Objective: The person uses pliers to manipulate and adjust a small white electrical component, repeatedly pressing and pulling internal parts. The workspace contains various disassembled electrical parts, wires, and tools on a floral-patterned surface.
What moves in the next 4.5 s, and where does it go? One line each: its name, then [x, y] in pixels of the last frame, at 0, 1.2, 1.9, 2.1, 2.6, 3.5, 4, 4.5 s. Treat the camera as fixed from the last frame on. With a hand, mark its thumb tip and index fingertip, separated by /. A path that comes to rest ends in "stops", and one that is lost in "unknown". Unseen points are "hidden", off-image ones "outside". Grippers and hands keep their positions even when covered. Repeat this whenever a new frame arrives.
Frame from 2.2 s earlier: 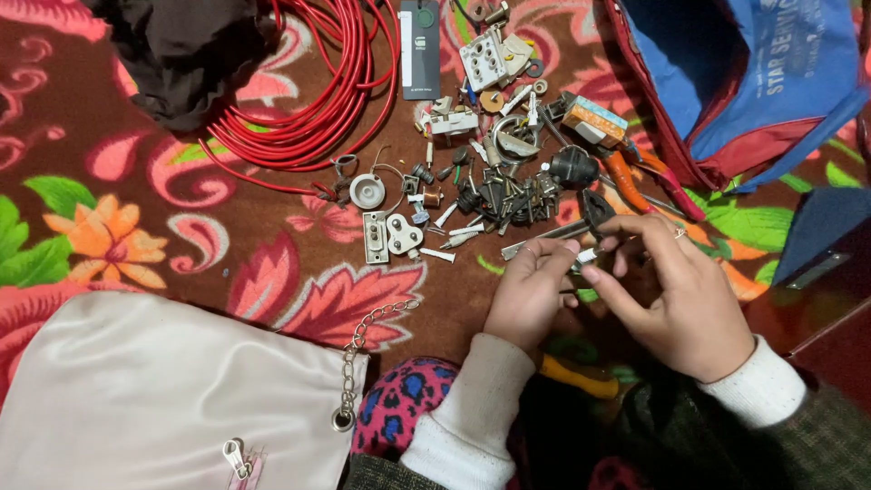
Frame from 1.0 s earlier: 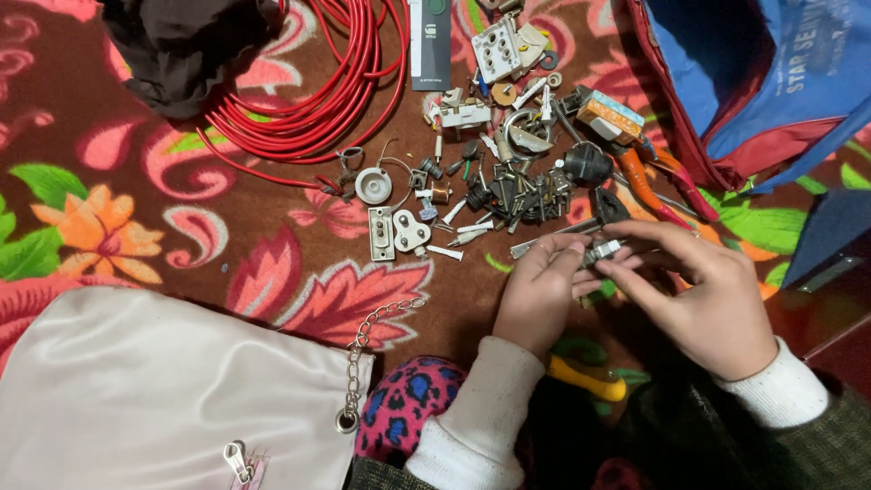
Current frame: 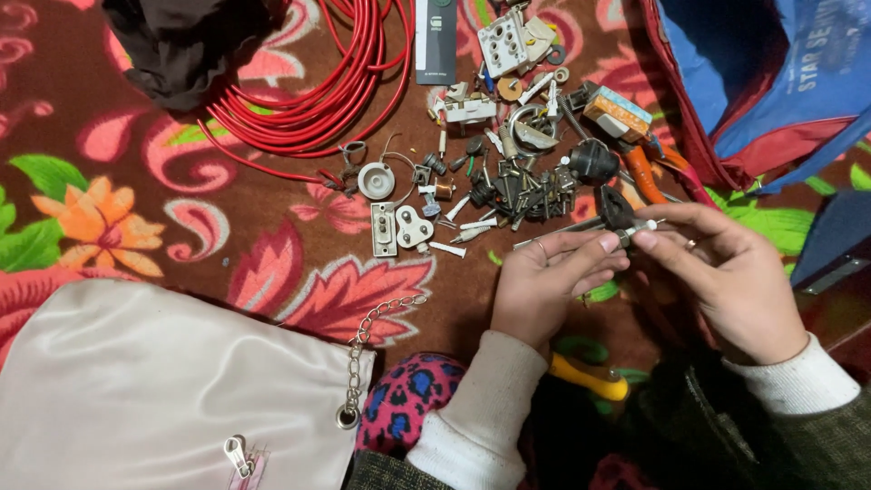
dark metal plug with white tip: [631, 234] hidden hidden hidden hidden hidden [495, 232] [501, 235]
clump of dark screws and nails: [528, 192] [528, 192] [528, 192] [528, 192] [519, 194] [561, 200] [564, 220] [562, 216]
small off-white connector plug: hidden hidden hidden hidden hidden [567, 181] [587, 186] [589, 184]
left hand: [610, 241]/[615, 235] [573, 239]/[595, 257] [473, 212]/[493, 197] [471, 219]/[474, 214] [475, 217]/[481, 223] [456, 197]/[493, 201] [474, 178]/[515, 189] [495, 181]/[522, 203]
right hand: [643, 243]/[638, 215] [587, 287]/[589, 279] [609, 231]/[607, 219] [549, 214]/[550, 169] [536, 226]/[536, 157] [599, 160]/[565, 173] [597, 198]/[550, 204] [604, 201]/[559, 196]

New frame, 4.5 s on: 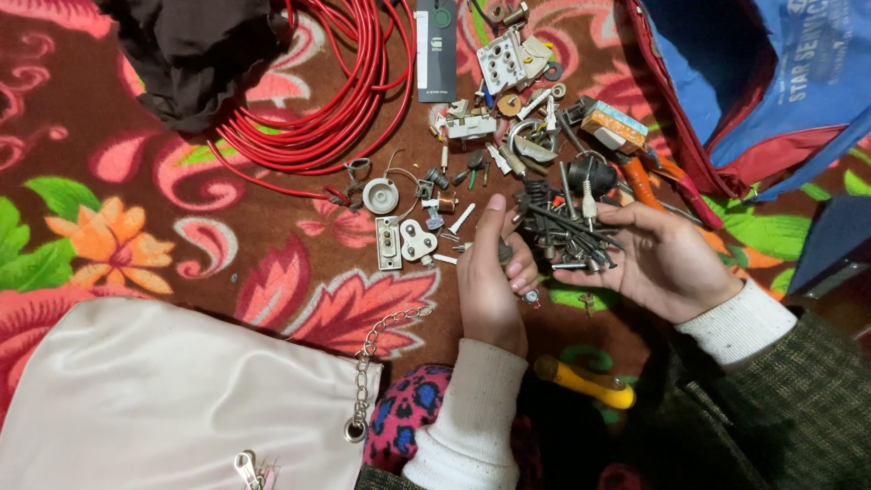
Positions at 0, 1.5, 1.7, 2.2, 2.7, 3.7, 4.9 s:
dark metal plug with white tip: [504, 252] [459, 249] [460, 252] [468, 250] [485, 251] [489, 249] [514, 228]
clump of dark screws and nails: [562, 231] [540, 207] [527, 222] [531, 207] [531, 206] [535, 207] [552, 200]
thin metal screwdriver shaft: [566, 225] [543, 213] [526, 223] hidden hidden hidden [678, 193]
small off-white connector plug: [588, 200] [562, 182] [538, 197] [536, 175] stops
left hand: [496, 200]/[522, 220] [496, 206]/[483, 198] [492, 214]/[484, 213] [519, 217]/[502, 220] [520, 225]/[517, 211] [528, 222]/[518, 206] [529, 225]/[529, 196]
right hand: [603, 216]/[558, 211] [574, 208]/[556, 185] [550, 221]/[534, 196] [544, 236]/[540, 208] [555, 221]/[545, 202] [557, 228]/[544, 206] [707, 183]/[697, 192]

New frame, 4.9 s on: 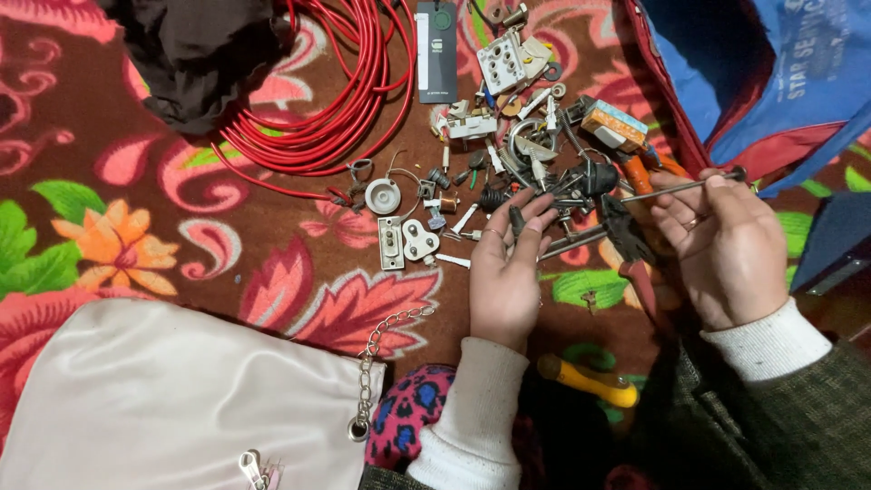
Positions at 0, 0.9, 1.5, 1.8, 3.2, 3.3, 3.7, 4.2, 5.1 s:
dark metal plug with white tip: [517, 223] [526, 244] [532, 256] [538, 260] [553, 221] [561, 225] [592, 242] [606, 241] [610, 246]
thin metal screwdriver shaft: [680, 186] [658, 212] [630, 235] [619, 230] [654, 222] [634, 240] [656, 235] stops
left hand: [533, 220]/[532, 191] [548, 241]/[546, 200] [555, 247]/[550, 199] [559, 251]/[547, 194] [559, 219]/[548, 201] [566, 222]/[555, 214] [586, 239]/[584, 230] [602, 254]/[609, 229] [594, 244]/[605, 235]
right hand: [709, 176]/[700, 185] [710, 205]/[703, 207] [651, 242]/[636, 248] [647, 244]/[623, 277] [656, 257]/[645, 269] [624, 264]/[621, 256] [612, 262]/[614, 236] [632, 258]/[627, 236] [631, 262]/[625, 243]

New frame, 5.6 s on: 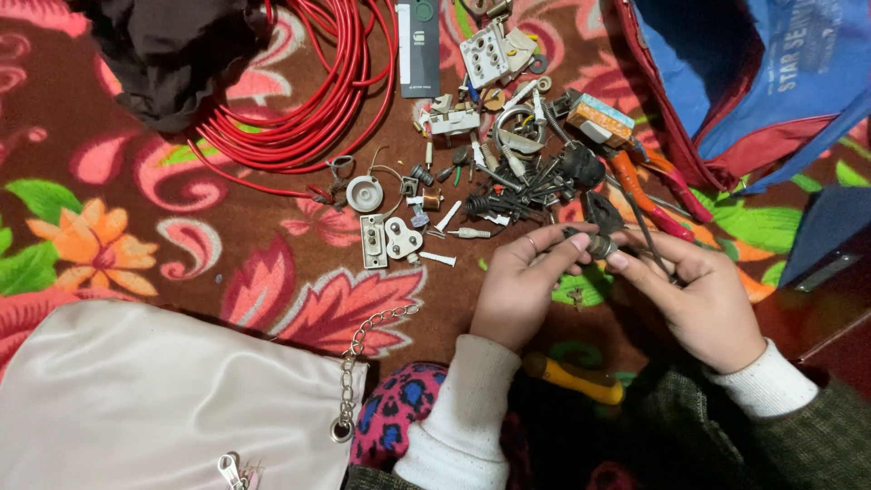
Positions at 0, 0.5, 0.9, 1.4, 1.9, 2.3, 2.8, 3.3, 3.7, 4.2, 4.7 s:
dark metal plug with white tip: [593, 245] [576, 241] [580, 247] [564, 245] [558, 249] [560, 241] [558, 250] [559, 268] [550, 265] stops
small round metal nut: hidden hidden hidden hidden hidden hidden [579, 271] [519, 288] stops
thin metal screwdriver shaft: [642, 226] [634, 245] [627, 251] [609, 248] [602, 252] [607, 242] [602, 248] [618, 235] [592, 73] [581, 35] [634, 195]
white square electrical socket: [485, 57] [485, 57] [485, 57] [485, 57] [485, 57] [485, 57] [485, 57] [485, 57] [485, 57] [495, 59] [551, 219]
left hand: [580, 242]/[594, 230] [559, 221]/[565, 229] [572, 232]/[577, 229] [558, 221]/[559, 222] [548, 218]/[548, 216] [556, 220]/[557, 223] [540, 227]/[534, 237] [550, 253]/[547, 254] [519, 203]/[535, 214] [515, 190]/[527, 192] [516, 197]/[561, 179]
right hand: [616, 265]/[609, 242] [603, 271]/[596, 250] [592, 272]/[590, 247] [580, 272]/[582, 268] [574, 279]/[583, 278] [570, 264]/[578, 255] [581, 282]/[594, 283] [606, 248]/[663, 280] [545, 89]/[553, 114] [513, 71]/[534, 83] [576, 225]/[573, 227]

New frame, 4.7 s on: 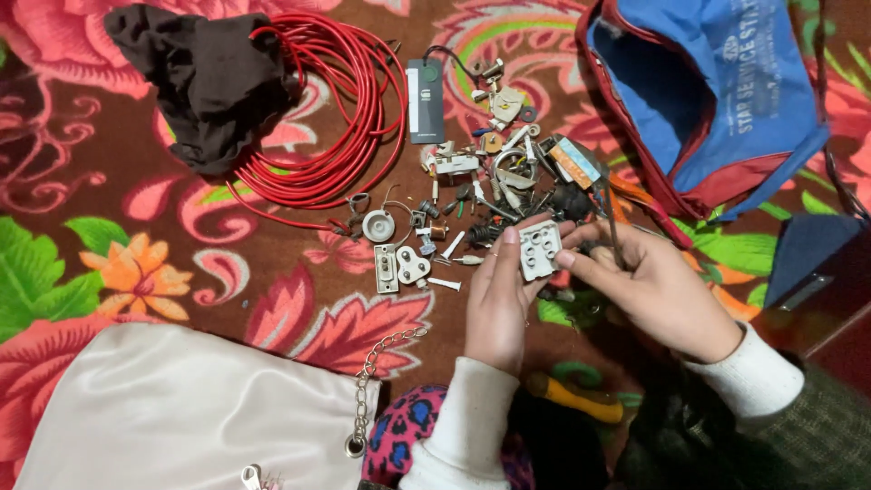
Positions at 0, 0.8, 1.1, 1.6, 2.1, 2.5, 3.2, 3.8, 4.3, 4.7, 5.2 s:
thin metal screwdriver shaft: [612, 229] [553, 268] [560, 272] [552, 277] [531, 272] [534, 272] [524, 269] [531, 264] [521, 266] stops
white square electrical socket: [540, 250] [511, 244] [518, 246] [510, 252] [507, 259] [508, 256] [505, 257] [508, 252] [502, 253] [494, 245] [497, 247]
left hand: [509, 232]/[549, 217] [483, 232]/[510, 218] [494, 234]/[523, 223] [491, 239]/[514, 230] [492, 254]/[524, 240] [491, 252]/[518, 234] [489, 247]/[514, 231] [497, 244]/[517, 223] [489, 245]/[510, 224] [480, 240]/[503, 217] [478, 237]/[500, 219]
right hand: [564, 256]/[561, 258] [574, 289]/[562, 271] [579, 287]/[567, 266] [565, 295]/[557, 270] [554, 301]/[542, 273] [546, 290]/[560, 293] [551, 290]/[538, 265] [554, 282]/[545, 273] [530, 276]/[523, 283] [531, 257]/[542, 298] [534, 262]/[529, 300]

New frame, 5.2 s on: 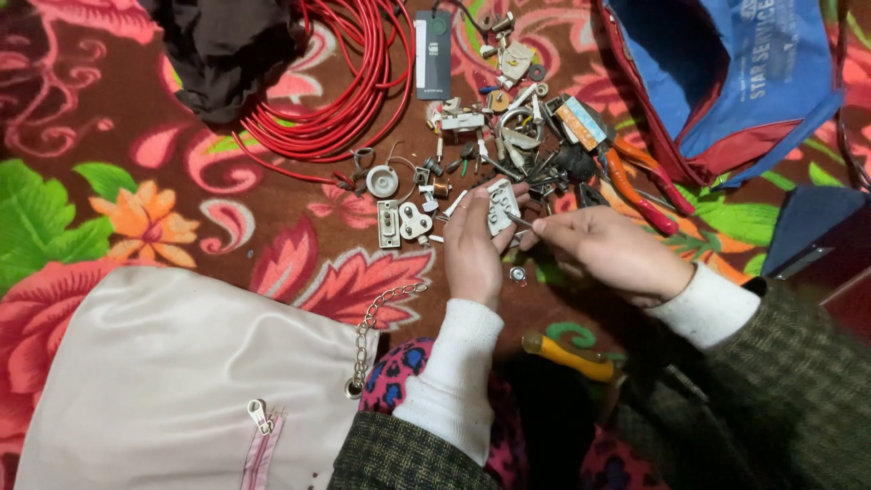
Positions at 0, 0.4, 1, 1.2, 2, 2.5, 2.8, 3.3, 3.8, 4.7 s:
thin metal screwdriver shaft: [521, 222] [516, 231] [541, 215] [534, 215] [526, 217] [521, 220] [517, 230] [517, 228] [519, 230] [526, 232]
left hand: [484, 195]/[506, 179] [492, 198]/[511, 189] [478, 191]/[500, 177] [479, 186]/[501, 170] [489, 182]/[512, 170] [493, 194]/[515, 181] [498, 201]/[521, 186] [495, 201]/[518, 184] [490, 197]/[513, 182] [504, 199]/[524, 192]
right hand: [538, 222]/[531, 260] [553, 258]/[544, 257] [557, 234]/[535, 211] [553, 228]/[541, 207] [539, 225]/[536, 213] [536, 235]/[530, 218] [535, 234]/[531, 232] [532, 234]/[513, 224] [530, 237]/[512, 227] [542, 236]/[525, 242]

